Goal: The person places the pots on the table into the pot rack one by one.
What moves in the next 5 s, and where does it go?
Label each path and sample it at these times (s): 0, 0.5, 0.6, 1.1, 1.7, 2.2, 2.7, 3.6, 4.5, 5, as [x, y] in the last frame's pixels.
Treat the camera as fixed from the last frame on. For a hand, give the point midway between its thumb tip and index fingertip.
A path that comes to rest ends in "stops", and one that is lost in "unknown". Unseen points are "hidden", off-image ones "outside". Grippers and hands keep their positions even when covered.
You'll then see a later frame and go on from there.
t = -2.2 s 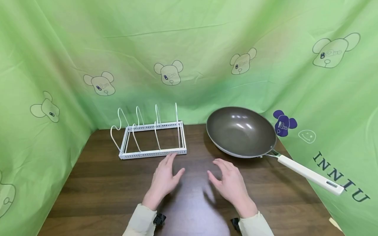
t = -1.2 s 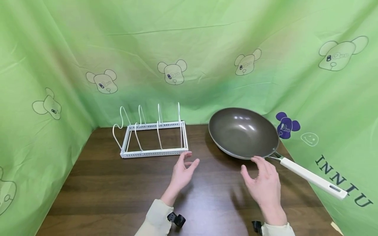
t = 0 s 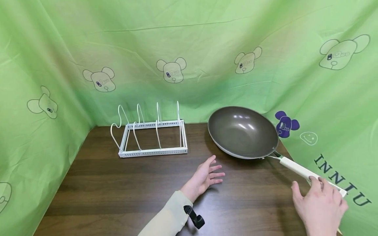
white wok with dark interior: [243, 132] [243, 133] [244, 132] [247, 132] [252, 131] stops
left hand: [226, 159] [225, 160] [227, 160] [229, 160] [238, 160] [246, 158] [260, 163] [262, 171] stops
right hand: [314, 180] [322, 182] [322, 185] [299, 187] [268, 185] [250, 181] [248, 184] [245, 193] stops

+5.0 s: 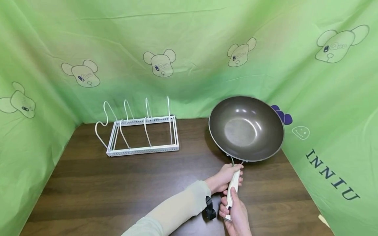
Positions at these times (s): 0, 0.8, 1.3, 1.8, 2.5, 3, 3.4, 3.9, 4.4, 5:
white wok with dark interior: [246, 129] [246, 129] [246, 129] [245, 129] [244, 124] [246, 121] [245, 109] [240, 99] [235, 93] [227, 81]
left hand: [253, 167] [254, 167] [254, 167] [253, 166] [251, 164] [250, 163] [248, 155] [243, 146] [239, 141] [233, 134]
right hand: [239, 190] [240, 190] [239, 190] [238, 189] [234, 188] [234, 188] [232, 180] [228, 171] [223, 166] [219, 162]

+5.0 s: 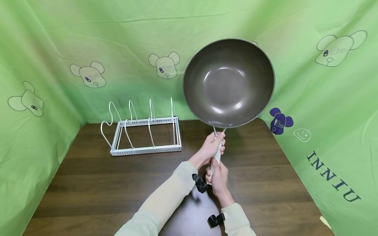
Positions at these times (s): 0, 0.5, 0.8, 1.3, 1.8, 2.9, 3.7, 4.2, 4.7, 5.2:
white wok with dark interior: [229, 83] [221, 79] [211, 77] [199, 74] [189, 69] [171, 62] [144, 63] [132, 65] [131, 71] [143, 78]
left hand: [235, 135] [229, 132] [223, 131] [215, 127] [207, 123] [194, 122] [178, 127] [172, 131] [168, 135] [171, 141]
right hand: [221, 162] [216, 159] [213, 159] [206, 156] [198, 153] [188, 154] [177, 159] [174, 162] [174, 166] [177, 171]

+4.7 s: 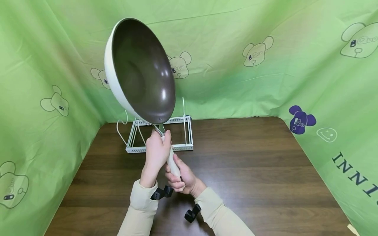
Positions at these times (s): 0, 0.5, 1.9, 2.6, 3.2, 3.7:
white wok with dark interior: [141, 71] [152, 78] [172, 98] [172, 105] [172, 106] [171, 110]
left hand: [177, 133] [180, 139] [192, 150] [193, 153] [194, 156] [196, 162]
right hand: [182, 163] [185, 169] [196, 174] [196, 177] [196, 178] [195, 180]

